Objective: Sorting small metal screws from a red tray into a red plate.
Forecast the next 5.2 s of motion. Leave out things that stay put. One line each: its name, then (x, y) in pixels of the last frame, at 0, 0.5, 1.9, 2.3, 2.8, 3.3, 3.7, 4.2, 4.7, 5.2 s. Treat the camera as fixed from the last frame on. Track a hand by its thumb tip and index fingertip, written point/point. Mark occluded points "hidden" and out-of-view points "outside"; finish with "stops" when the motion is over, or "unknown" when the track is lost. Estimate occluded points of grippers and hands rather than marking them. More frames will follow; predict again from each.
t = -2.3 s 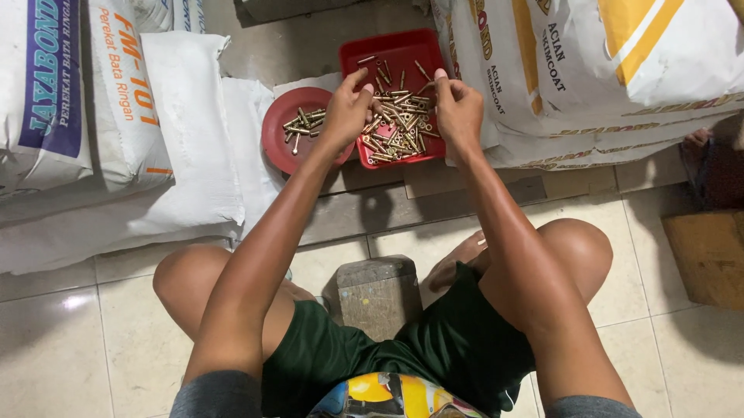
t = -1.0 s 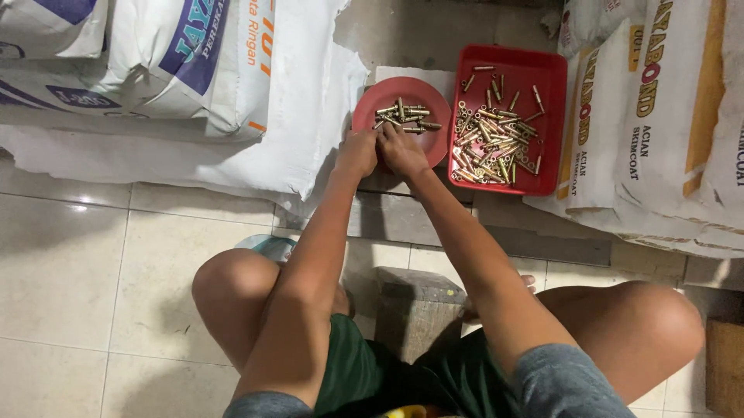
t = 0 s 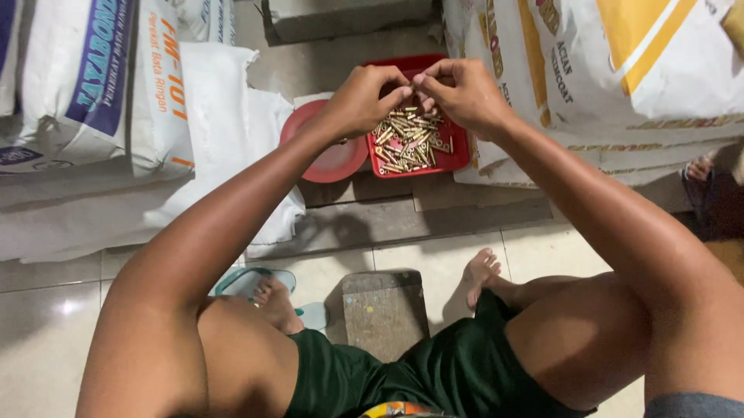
brass anchor bolt: (414, 89) (421, 109) (416, 117) (415, 117) (415, 119) (406, 118) (393, 114) (397, 127) (399, 130) (398, 136)
left hand: (412, 89)/(410, 97) (418, 109)/(417, 115) (413, 118)/(410, 116) (413, 117)/(410, 115) (412, 121)/(410, 118) (412, 122)/(413, 119) (399, 121)/(400, 107) (404, 134)/(406, 119) (405, 136)/(406, 123) (405, 145)/(405, 128)
right hand: (416, 78)/(415, 90) (424, 114)/(422, 102) (415, 121)/(414, 108) (419, 113)/(416, 118) (417, 120)/(417, 119) (415, 126)/(418, 117) (404, 119)/(404, 104) (407, 125)/(409, 131) (412, 131)/(411, 134) (409, 138)/(408, 137)

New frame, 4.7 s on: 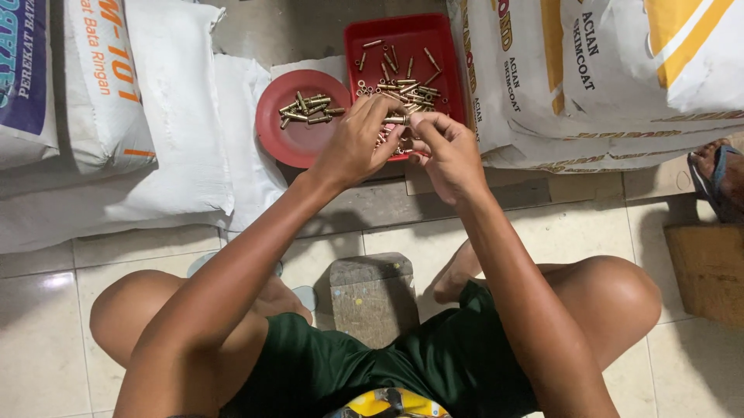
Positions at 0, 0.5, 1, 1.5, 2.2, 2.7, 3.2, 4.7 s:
brass anchor bolt: (396, 120) (395, 126) (393, 112) (383, 105) (391, 107) (385, 112) (381, 128) (373, 137)
left hand: (404, 128)/(405, 112) (403, 138)/(403, 118) (403, 123)/(403, 103) (390, 114)/(389, 96) (395, 119)/(399, 97) (390, 120)/(390, 100) (386, 136)/(386, 116) (381, 146)/(382, 129)
right hand: (412, 120)/(411, 122) (408, 127)/(406, 126) (407, 115)/(404, 119) (398, 107)/(392, 107) (405, 105)/(399, 113) (408, 109)/(395, 115) (400, 126)/(395, 121) (385, 137)/(387, 125)

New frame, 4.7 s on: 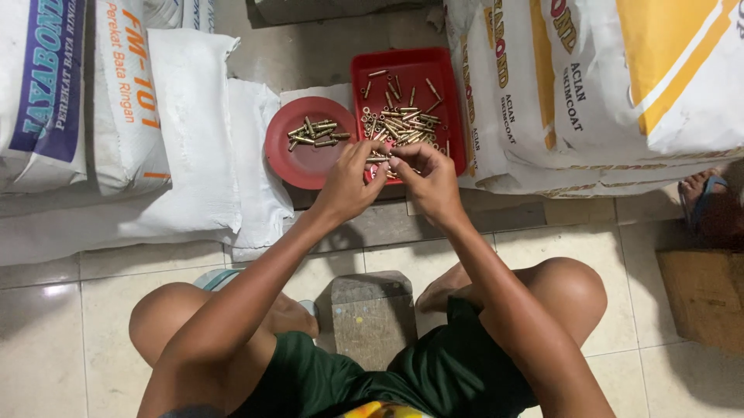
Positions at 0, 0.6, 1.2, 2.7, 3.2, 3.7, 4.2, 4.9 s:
brass anchor bolt: (379, 159) (381, 156) (374, 159) (387, 156) (389, 159) (388, 144) (393, 155) hidden
left hand: (387, 167)/(387, 152) (387, 164)/(387, 150) (379, 159)/(380, 156) (389, 154)/(391, 163) (389, 159)/(395, 165) (384, 143)/(396, 144) (388, 155)/(392, 152) (328, 119)/(325, 97)
right hand: (390, 159)/(392, 148) (394, 155)/(390, 167) (384, 164)/(380, 151) (395, 164)/(391, 147) (396, 169)/(396, 150) (417, 133)/(423, 115) (407, 150)/(408, 156) (413, 131)/(410, 119)

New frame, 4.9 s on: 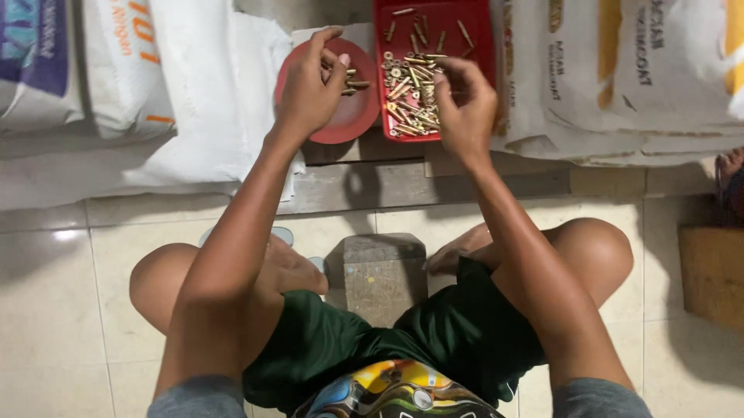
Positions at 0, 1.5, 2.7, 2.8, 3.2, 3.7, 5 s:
brass anchor bolt: hidden (415, 63) (412, 90) (408, 91) (413, 93) stops
left hand: (345, 56)/(343, 30) (402, 68)/(414, 56) (399, 97)/(404, 95) (402, 98)/(406, 96) (407, 99)/(411, 96) (409, 93)/(418, 101) (410, 95)/(418, 95)
right hand: (439, 76)/(437, 61) (427, 64)/(429, 64) (422, 80)/(416, 91) (419, 86)/(419, 92) (424, 87)/(421, 96) (428, 90)/(423, 85) (425, 92)/(425, 83)

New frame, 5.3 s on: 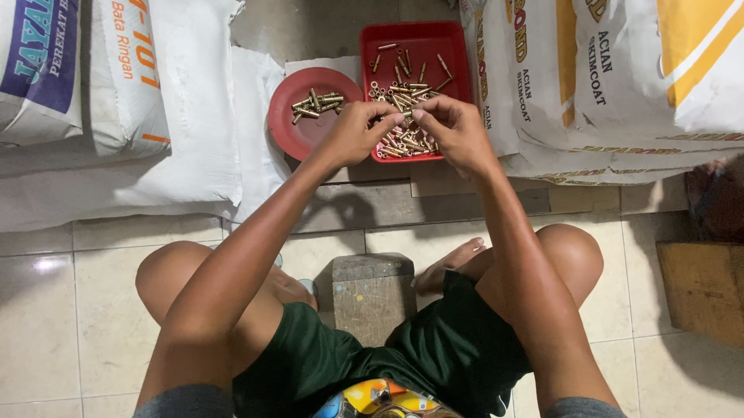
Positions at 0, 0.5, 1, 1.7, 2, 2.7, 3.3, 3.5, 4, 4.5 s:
brass anchor bolt: (407, 115) (407, 113) (408, 113) (397, 112) (402, 112) (403, 112) (402, 112) (393, 101) (392, 105) (410, 102)
left hand: (402, 115)/(408, 119) (401, 116)/(408, 117) (403, 115)/(408, 117) (407, 122)/(409, 109) (409, 116)/(411, 101) (408, 121)/(408, 108) (408, 121)/(409, 108) (402, 105)/(402, 95) (405, 104)/(399, 103) (406, 100)/(410, 108)
right hand: (417, 118)/(413, 112) (418, 109)/(411, 110) (413, 115)/(409, 99) (417, 112)/(416, 110) (416, 120)/(411, 119) (418, 114)/(411, 117) (411, 119)/(408, 117) (406, 123)/(407, 105) (420, 93)/(427, 73) (417, 106)/(419, 89)

